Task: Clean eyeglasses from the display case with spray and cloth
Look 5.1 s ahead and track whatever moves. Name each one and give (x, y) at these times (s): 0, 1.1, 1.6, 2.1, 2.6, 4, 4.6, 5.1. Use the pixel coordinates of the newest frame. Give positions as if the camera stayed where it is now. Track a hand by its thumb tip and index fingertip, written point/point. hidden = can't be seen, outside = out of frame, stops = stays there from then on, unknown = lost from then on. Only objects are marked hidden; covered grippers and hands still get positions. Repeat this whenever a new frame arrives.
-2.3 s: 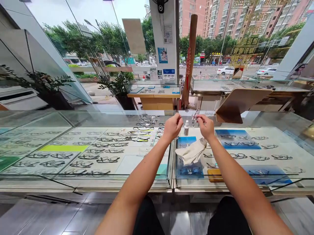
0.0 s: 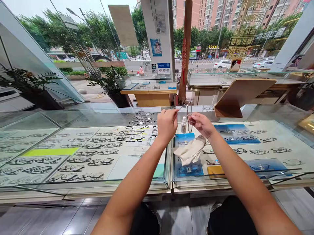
thin-framed eyeglasses with tag: (189, 116) (199, 116) (203, 114) (202, 112) (192, 119) (193, 117) (195, 116) (199, 113)
small spray bottle: (184, 125) hidden (183, 121) (184, 125) (176, 121) (184, 123) stops
left hand: (175, 115)/(179, 112) (190, 122)/(191, 117) (188, 120)/(186, 112) (185, 129)/(184, 127) (175, 107)/(178, 121) (188, 121)/(181, 127) (188, 119)/(184, 127) (187, 123)/(186, 122)
right hand: (191, 116)/(192, 119) (202, 110)/(200, 113) (211, 107)/(208, 110) (205, 107)/(205, 108) (192, 115)/(192, 117) (191, 115)/(191, 118) (195, 112)/(193, 115) (200, 110)/(197, 111)

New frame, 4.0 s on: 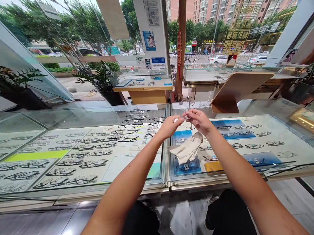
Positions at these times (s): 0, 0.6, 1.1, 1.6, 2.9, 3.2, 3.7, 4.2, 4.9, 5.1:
thin-framed eyeglasses with tag: (189, 114) (191, 113) (195, 110) (195, 110) (199, 107) (199, 106) (195, 113) (193, 111) stops
beige cleaning cloth: (186, 149) (186, 149) (186, 149) (186, 149) (190, 148) (191, 148) (189, 138) (191, 139) stops
left hand: (184, 118)/(177, 125) (184, 116)/(180, 125) (183, 120)/(182, 120) (183, 124)/(182, 124) (192, 148)/(184, 146) (183, 148)/(180, 149) (183, 122)/(178, 126) (187, 123)/(183, 125) (195, 121)/(184, 119) (197, 123)/(193, 128)
right hand: (187, 112)/(187, 115) (191, 109)/(190, 111) (196, 106)/(193, 108) (195, 106)/(193, 108) (200, 104)/(198, 105) (200, 104)/(198, 106) (196, 110)/(194, 113) (192, 112)/(191, 114) (196, 111)/(194, 112) (195, 111)/(193, 113)

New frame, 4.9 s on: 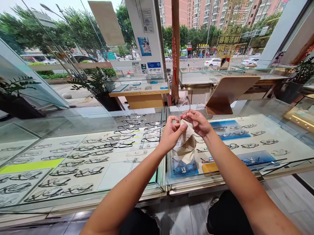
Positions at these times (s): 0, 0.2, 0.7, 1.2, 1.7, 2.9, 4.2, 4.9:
thin-framed eyeglasses with tag: (188, 113) (187, 113) (188, 114) (187, 115) (188, 116) (183, 124) (176, 127) (181, 125)
beige cleaning cloth: (186, 142) (186, 143) (187, 144) (186, 144) (185, 147) (175, 143) (176, 147) (178, 140)
left hand: (188, 124)/(178, 123) (190, 126)/(188, 130) (190, 128)/(189, 125) (190, 128)/(188, 127) (185, 123)/(183, 132) (168, 111)/(173, 122) (181, 118)/(172, 124) (184, 124)/(177, 124)
right hand: (188, 115)/(187, 116) (188, 115)/(187, 116) (187, 115)/(184, 116) (186, 115)/(185, 117) (187, 117)/(186, 119) (181, 126)/(183, 129) (176, 132)/(176, 134) (182, 130)/(178, 130)

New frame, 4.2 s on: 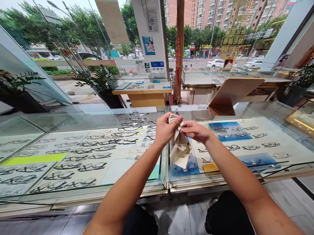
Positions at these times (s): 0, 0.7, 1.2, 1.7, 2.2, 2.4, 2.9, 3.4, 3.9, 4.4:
thin-framed eyeglasses with tag: (181, 125) (186, 124) (187, 124) (199, 116) (206, 110) (205, 110) (200, 112) (206, 112) (217, 109) (178, 90)
small spray bottle: (181, 120) (181, 120) (181, 120) (181, 120) (181, 120) (181, 120) (190, 132) (190, 129) stops
beige cleaning cloth: (180, 145) (183, 139) (187, 137) (183, 126) (182, 158) (182, 159) (181, 157) stops
left hand: (186, 117)/(177, 123) (189, 123)/(181, 122) (189, 124)/(184, 121) (169, 106)/(174, 114) (200, 143)/(190, 149) (198, 141)/(185, 145) (191, 135)/(186, 136) (192, 132)/(189, 131) (178, 119)/(175, 122) (181, 99)/(169, 53)
right hand: (181, 130)/(179, 132) (186, 128)/(182, 129) (190, 127)/(188, 129) (200, 119)/(199, 120) (210, 107)/(208, 111) (208, 109)/(207, 113) (203, 112)/(201, 114) (211, 111)/(208, 115) (221, 113)/(218, 117) (183, 85)/(187, 96)

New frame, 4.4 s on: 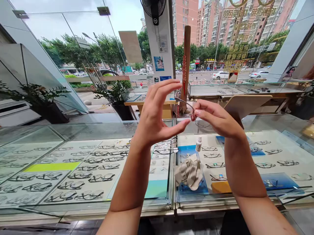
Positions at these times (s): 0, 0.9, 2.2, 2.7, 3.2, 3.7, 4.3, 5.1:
thin-framed eyeglasses with tag: (189, 112) (186, 94) (187, 94) (188, 96) (190, 96) (189, 96) (190, 94) (192, 93)
left hand: (192, 122)/(183, 86) (181, 105)/(170, 87) (180, 103)/(168, 88) (180, 104)/(169, 94) stops
right hand: (194, 109)/(197, 117) (200, 105)/(206, 85) (203, 103)/(206, 91) (203, 104)/(207, 94) (205, 103)/(209, 91) (205, 103)/(207, 90) (205, 102)/(208, 87) (206, 100)/(210, 82)

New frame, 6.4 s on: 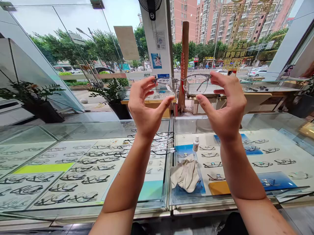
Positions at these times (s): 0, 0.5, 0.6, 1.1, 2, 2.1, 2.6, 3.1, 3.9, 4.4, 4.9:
thin-framed eyeglasses with tag: (183, 86) (183, 87) (182, 87) (186, 90) (183, 90) (183, 90) (184, 89) (184, 100) (158, 123) (159, 129) (152, 138)
left hand: (175, 96)/(155, 76) (179, 99)/(160, 78) (179, 100)/(157, 76) (178, 103)/(159, 78) (174, 100)/(159, 84) (173, 99)/(159, 83) (168, 90)/(167, 85) (178, 95)/(187, 105) (114, 160)/(113, 166) (116, 159)/(115, 166) (118, 160)/(116, 165)
right hand: (201, 95)/(206, 66) (201, 98)/(207, 67) (208, 93)/(205, 75) (220, 84)/(215, 82) (210, 85)/(207, 86) (209, 86)/(206, 87) (206, 88)/(201, 87) (183, 111)/(188, 104) (161, 125)/(164, 125) (160, 125)/(164, 128) (169, 160)/(173, 160)

